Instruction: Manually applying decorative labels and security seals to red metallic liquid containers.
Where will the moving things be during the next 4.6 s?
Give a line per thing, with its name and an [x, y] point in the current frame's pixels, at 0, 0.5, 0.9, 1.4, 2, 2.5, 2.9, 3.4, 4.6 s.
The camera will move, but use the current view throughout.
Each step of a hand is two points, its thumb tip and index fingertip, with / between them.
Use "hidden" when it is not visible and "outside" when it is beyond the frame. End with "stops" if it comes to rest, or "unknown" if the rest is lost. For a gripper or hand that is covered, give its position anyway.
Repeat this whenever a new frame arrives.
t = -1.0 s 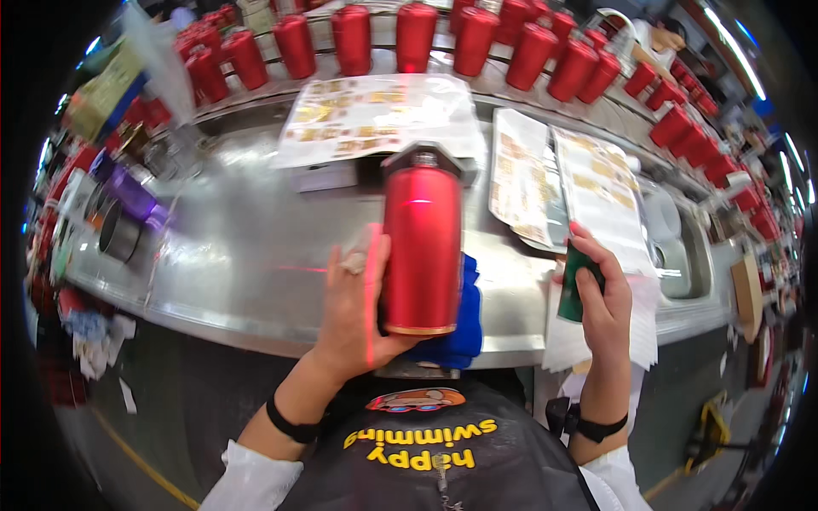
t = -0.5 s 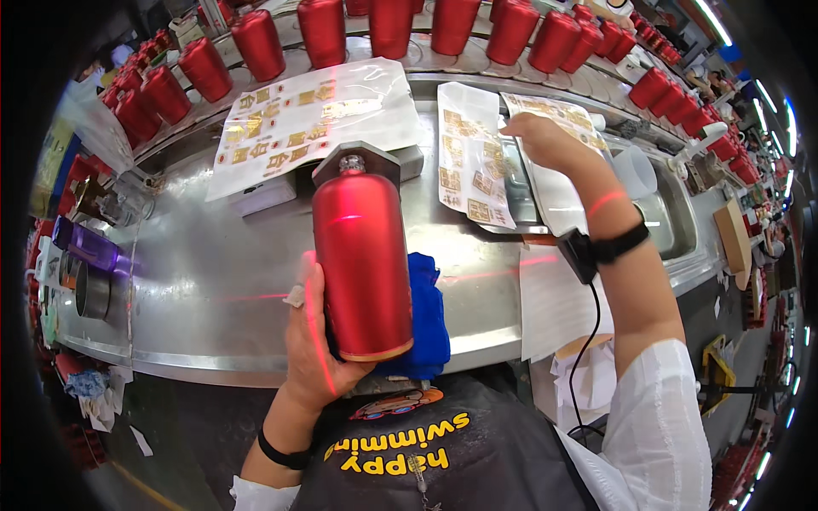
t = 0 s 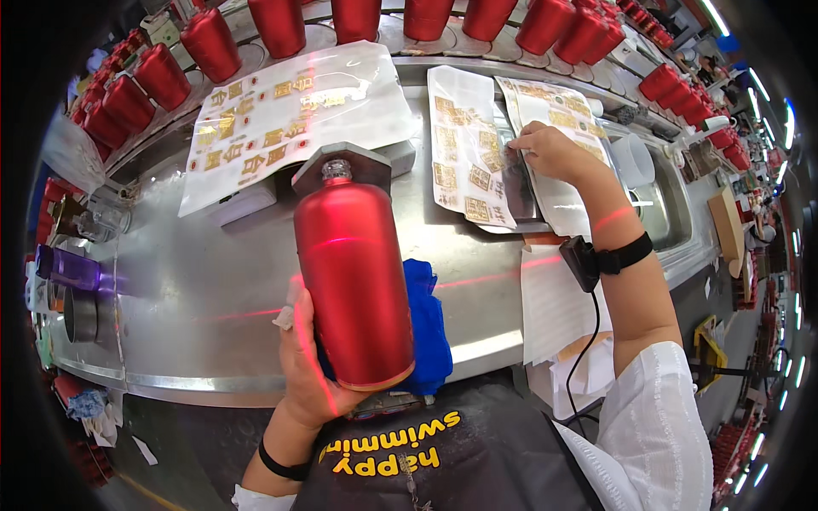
red metallic bottle: [354, 278] [355, 281] [358, 280] [357, 278] [361, 277] [367, 312] [350, 304] [358, 283] [360, 281]
gold lettering decal: hidden hidden hidden hidden [492, 127] [397, 270] [406, 269] [371, 270] [365, 262]
left hand: [403, 371]/[311, 280] [399, 364]/[306, 281] [401, 361]/[308, 283] [395, 358]/[306, 285] [399, 364]/[311, 287] [389, 287]/[373, 251] [388, 363]/[320, 270] [391, 371]/[313, 281] [328, 236]/[316, 194]
right hand: [533, 159]/[513, 151] [500, 172]/[479, 162] [460, 166]/[430, 152] [439, 166]/[441, 158] [504, 110]/[502, 103] [422, 271]/[421, 244] [439, 261]/[442, 254] [385, 252]/[393, 241] [395, 293]/[379, 238]

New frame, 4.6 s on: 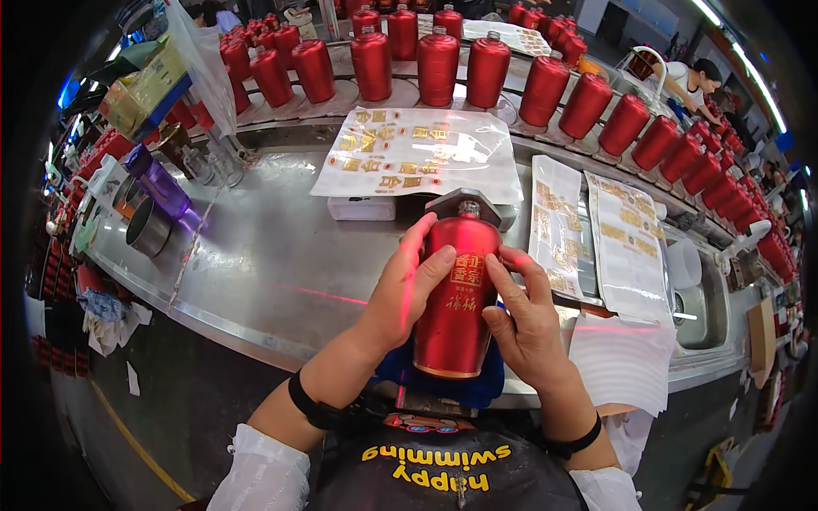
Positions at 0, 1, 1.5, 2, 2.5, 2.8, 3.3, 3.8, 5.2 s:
red metallic bottle: [456, 294] [450, 288] [448, 291] [442, 284] [435, 283] [434, 281] [419, 274] [425, 274] [426, 279]
green squeegee card: hidden hidden hidden [489, 270] [484, 268] [485, 264] [493, 256] [502, 247] [480, 156]
gold lettering decal: [465, 280] [463, 276] [460, 276] [451, 267] [445, 267] [443, 264] [425, 265] [438, 258] [442, 272]
left hand: [447, 250]/[436, 221] [455, 264]/[432, 220] [456, 280]/[423, 220] [439, 264]/[415, 215] [436, 264]/[410, 216] [434, 263]/[408, 214] [408, 313]/[380, 232] [411, 356]/[375, 265] [422, 182]/[447, 209]
right hand: [481, 311]/[486, 262] [470, 315]/[474, 259] [466, 325]/[474, 266] [459, 271]/[488, 226] [454, 265]/[478, 227] [457, 263]/[478, 227] [429, 248]/[432, 233] [498, 233]/[507, 226] [474, 174]/[469, 156]

